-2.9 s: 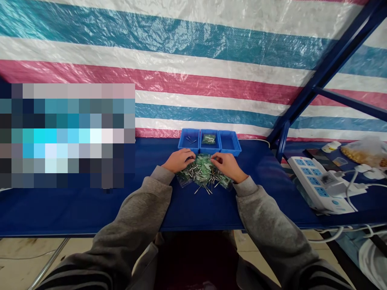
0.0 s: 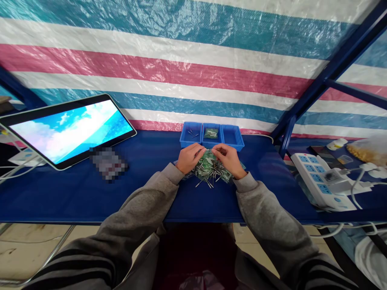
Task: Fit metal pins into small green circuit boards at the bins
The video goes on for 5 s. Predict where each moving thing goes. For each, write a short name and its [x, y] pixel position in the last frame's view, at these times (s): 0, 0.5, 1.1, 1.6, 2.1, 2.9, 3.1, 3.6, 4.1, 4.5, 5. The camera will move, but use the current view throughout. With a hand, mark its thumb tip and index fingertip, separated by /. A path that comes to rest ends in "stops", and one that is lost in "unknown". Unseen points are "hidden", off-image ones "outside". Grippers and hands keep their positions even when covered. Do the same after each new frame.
thin metal pin: [207, 150] [207, 149] [207, 148] [210, 148] [206, 150] [198, 132] [193, 134] hidden hidden hidden hidden
left hand: [206, 150]/[206, 152] [204, 146]/[202, 154] [205, 149]/[204, 150] [206, 149]/[206, 151] [206, 148]/[206, 144] [196, 134]/[196, 137] [202, 150]/[201, 142] unknown
right hand: [211, 150]/[213, 153] [210, 151]/[210, 152] [214, 146]/[212, 151] [218, 145]/[214, 150] [210, 152]/[209, 152] [215, 147]/[213, 151] [215, 151]/[213, 150] [214, 188]/[216, 159] [211, 176]/[213, 156] stops

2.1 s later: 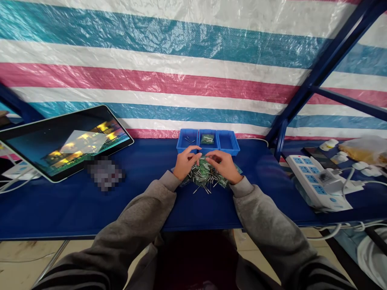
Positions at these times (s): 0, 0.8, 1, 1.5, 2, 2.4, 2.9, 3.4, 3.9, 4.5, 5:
thin metal pin: [202, 156] [194, 139] [189, 141] hidden hidden hidden hidden hidden hidden hidden hidden
left hand: [202, 154]/[202, 150] [193, 141]/[192, 143] [198, 157]/[198, 149] unknown
right hand: [206, 158]/[205, 158] [211, 153]/[209, 157] [211, 157]/[210, 156] [212, 193]/[213, 164] [209, 181]/[211, 161] [209, 177]/[211, 161] [210, 179]/[212, 157] [209, 180]/[211, 159] [212, 181]/[211, 170] [209, 185]/[210, 183] [211, 182]/[212, 183]

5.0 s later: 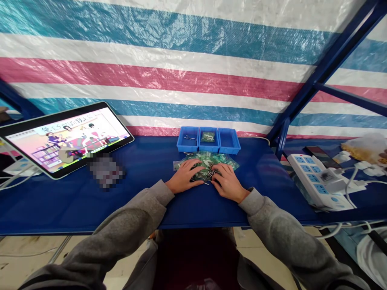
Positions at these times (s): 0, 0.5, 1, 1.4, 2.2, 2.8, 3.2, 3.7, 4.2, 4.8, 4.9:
thin metal pin: [211, 180] [213, 179] [215, 174] [213, 159] [204, 154] [205, 154] [207, 153] [205, 153] [206, 153] [207, 150] [205, 153]
left hand: [204, 182]/[206, 169] [204, 182]/[206, 169] [204, 182]/[207, 168] [203, 160]/[204, 158] [201, 153]/[201, 154] [202, 153]/[202, 157] [204, 155]/[204, 155] [203, 153]/[202, 157] [204, 153]/[202, 153] [204, 153]/[204, 151] [203, 153]/[202, 150]
right hand: [212, 180]/[212, 181] [213, 180]/[213, 181] [216, 174]/[215, 176] [215, 158]/[215, 162] [208, 155]/[206, 156] [208, 154]/[207, 154] [210, 152]/[208, 155] [209, 154]/[207, 156] [209, 154]/[206, 156] [213, 151]/[209, 152] [208, 155]/[206, 155]

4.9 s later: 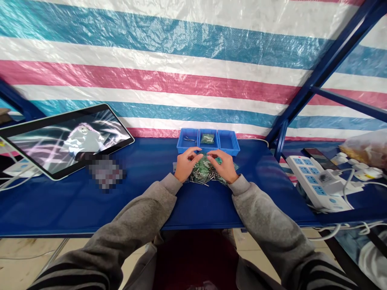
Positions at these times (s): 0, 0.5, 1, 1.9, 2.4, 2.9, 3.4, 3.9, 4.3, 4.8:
thin metal pin: [204, 155] [204, 154] [203, 156] [205, 154] [206, 151] [204, 155] [205, 153] [192, 142] [189, 139] hidden
left hand: [203, 155]/[202, 151] [203, 155]/[201, 152] [202, 153]/[199, 161] [200, 152]/[196, 155] [200, 152]/[205, 152] [203, 155]/[203, 151] [203, 155]/[202, 154] [194, 147]/[194, 146] [195, 150]/[195, 150] [206, 162]/[203, 157]
right hand: [208, 157]/[206, 156] [208, 157]/[207, 160] [207, 157]/[207, 160] [211, 153]/[207, 155] [211, 153]/[207, 155] [205, 159]/[203, 158] [209, 154]/[207, 160] [214, 151]/[209, 156] [212, 152]/[210, 157] [212, 158]/[210, 159]

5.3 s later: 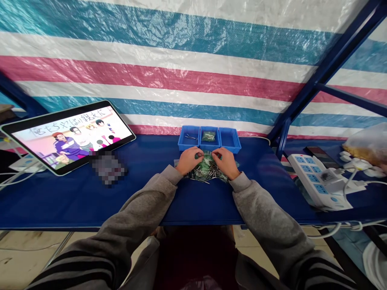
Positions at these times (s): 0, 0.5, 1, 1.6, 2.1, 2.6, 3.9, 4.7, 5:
small green circuit board in clear bag: [207, 155] [205, 153] [205, 152] [206, 154] [207, 153] [208, 156] [211, 162] [209, 137] [209, 137]
left hand: [203, 156]/[203, 158] [200, 147]/[199, 148] [204, 149]/[202, 147] [205, 150]/[201, 149] [205, 151]/[202, 147] [209, 154]/[208, 152] [196, 142]/[194, 157] [206, 187]/[206, 159] [208, 181]/[205, 157]
right hand: [213, 154]/[211, 157] [209, 153]/[210, 155] [213, 152]/[207, 150] [215, 151]/[208, 149] [213, 151]/[208, 146] [213, 151]/[210, 151] [211, 160]/[215, 161] [213, 184]/[215, 158] [210, 177]/[214, 155]

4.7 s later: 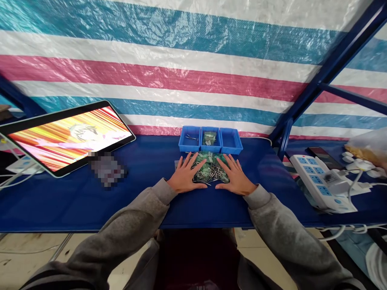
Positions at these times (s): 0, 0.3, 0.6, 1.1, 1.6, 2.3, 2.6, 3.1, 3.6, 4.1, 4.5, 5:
thin metal pin: hidden hidden hidden hidden hidden hidden hidden [217, 160] [207, 150] stops
left hand: [208, 188]/[207, 160] [209, 182]/[207, 157] [209, 178]/[207, 158] stops
right hand: [214, 185]/[216, 159] [212, 178]/[216, 156] [211, 176]/[214, 157] [211, 176]/[214, 157] [213, 175]/[213, 160] [217, 168]/[219, 169] [217, 169]/[221, 170] [218, 158]/[222, 164] [211, 150]/[211, 150] [211, 153]/[210, 156] [211, 154]/[210, 153] [211, 153]/[210, 157]

